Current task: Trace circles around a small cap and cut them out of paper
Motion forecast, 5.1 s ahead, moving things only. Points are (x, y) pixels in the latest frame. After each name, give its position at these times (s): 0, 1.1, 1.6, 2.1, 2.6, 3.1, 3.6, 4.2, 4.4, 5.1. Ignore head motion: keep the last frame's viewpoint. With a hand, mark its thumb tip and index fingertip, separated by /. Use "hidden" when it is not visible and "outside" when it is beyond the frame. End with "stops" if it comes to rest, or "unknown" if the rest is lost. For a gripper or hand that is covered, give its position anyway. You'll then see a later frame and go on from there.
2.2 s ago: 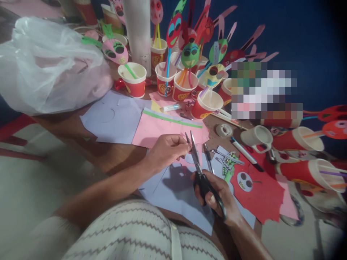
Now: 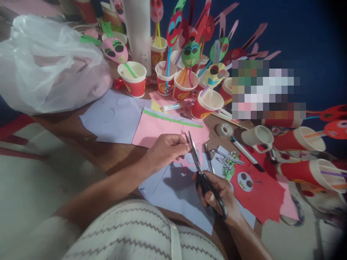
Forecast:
black-handled scissors: (201, 176) (202, 178) (203, 177) (202, 177) (202, 177) (202, 177) (208, 172) (203, 177) stops
right hand: (206, 195)/(194, 183) (206, 198)/(195, 185) (207, 198)/(195, 184) (209, 197)/(195, 184) (207, 196)/(194, 184) (206, 197)/(195, 185) (213, 190)/(198, 178) (203, 195)/(195, 179) stops

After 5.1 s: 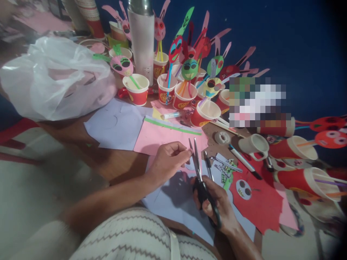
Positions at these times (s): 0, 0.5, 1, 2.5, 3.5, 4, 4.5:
black-handled scissors: (201, 183) (201, 184) (201, 183) (209, 178) (179, 201) stops
small pink paper cutout: (191, 152) (191, 153) (192, 153) (192, 154) (166, 149) (165, 151) (175, 158)
left hand: (192, 151)/(188, 158) (192, 153)/(188, 159) (193, 153)/(190, 159) (192, 155)/(193, 162) (165, 145)/(163, 154) (167, 151)/(164, 159) (173, 165)/(171, 174)
right hand: (203, 204)/(194, 186) (203, 202)/(194, 187) (204, 202)/(194, 188) (212, 193)/(201, 183) (196, 216)/(185, 196) (200, 197)/(193, 188) (179, 166)/(180, 172)

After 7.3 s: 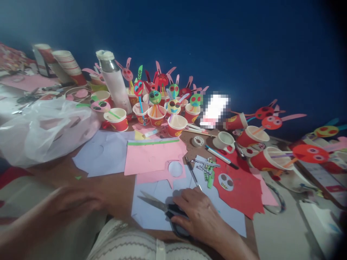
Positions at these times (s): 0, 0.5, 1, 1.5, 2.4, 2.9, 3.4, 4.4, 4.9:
black-handled scissors: (169, 210) (169, 210) (169, 210) (168, 207) (216, 168) hidden hidden (191, 178) (207, 174)
lavender paper circle: (175, 169) (175, 169) (176, 172) (155, 146) (153, 157) stops
lavender paper sheet with traced circle: (107, 153) (107, 153) (107, 153) (107, 153) (107, 153) (107, 153) (105, 157) (93, 157) (187, 188)
left hand: (100, 202)/(102, 202) (170, 167)/(167, 167) (170, 164)/(168, 169) (149, 142)/(147, 145) (125, 143)/(129, 145) (102, 140)/(102, 141) (105, 159)/(99, 156) (77, 160)/(75, 164) (162, 185)/(167, 183)
right hand: (176, 219)/(175, 207) (179, 226)/(176, 209) (179, 221)/(178, 211) (182, 219)/(176, 206) (225, 182)/(209, 173) unknown

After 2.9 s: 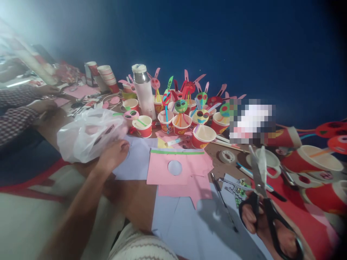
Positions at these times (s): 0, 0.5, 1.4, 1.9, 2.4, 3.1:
black-handled scissors: hidden hidden (221, 203) (243, 202) (266, 200) (279, 197)
lavender paper sheet with traced circle: (133, 159) (131, 163) (123, 163) (222, 221) (225, 206) (233, 193)
left hand: (129, 145)/(129, 146) (130, 164)/(125, 159) (109, 163)/(107, 166) (188, 206)/(193, 205) (203, 194)/(208, 192) (201, 177)/(200, 178)

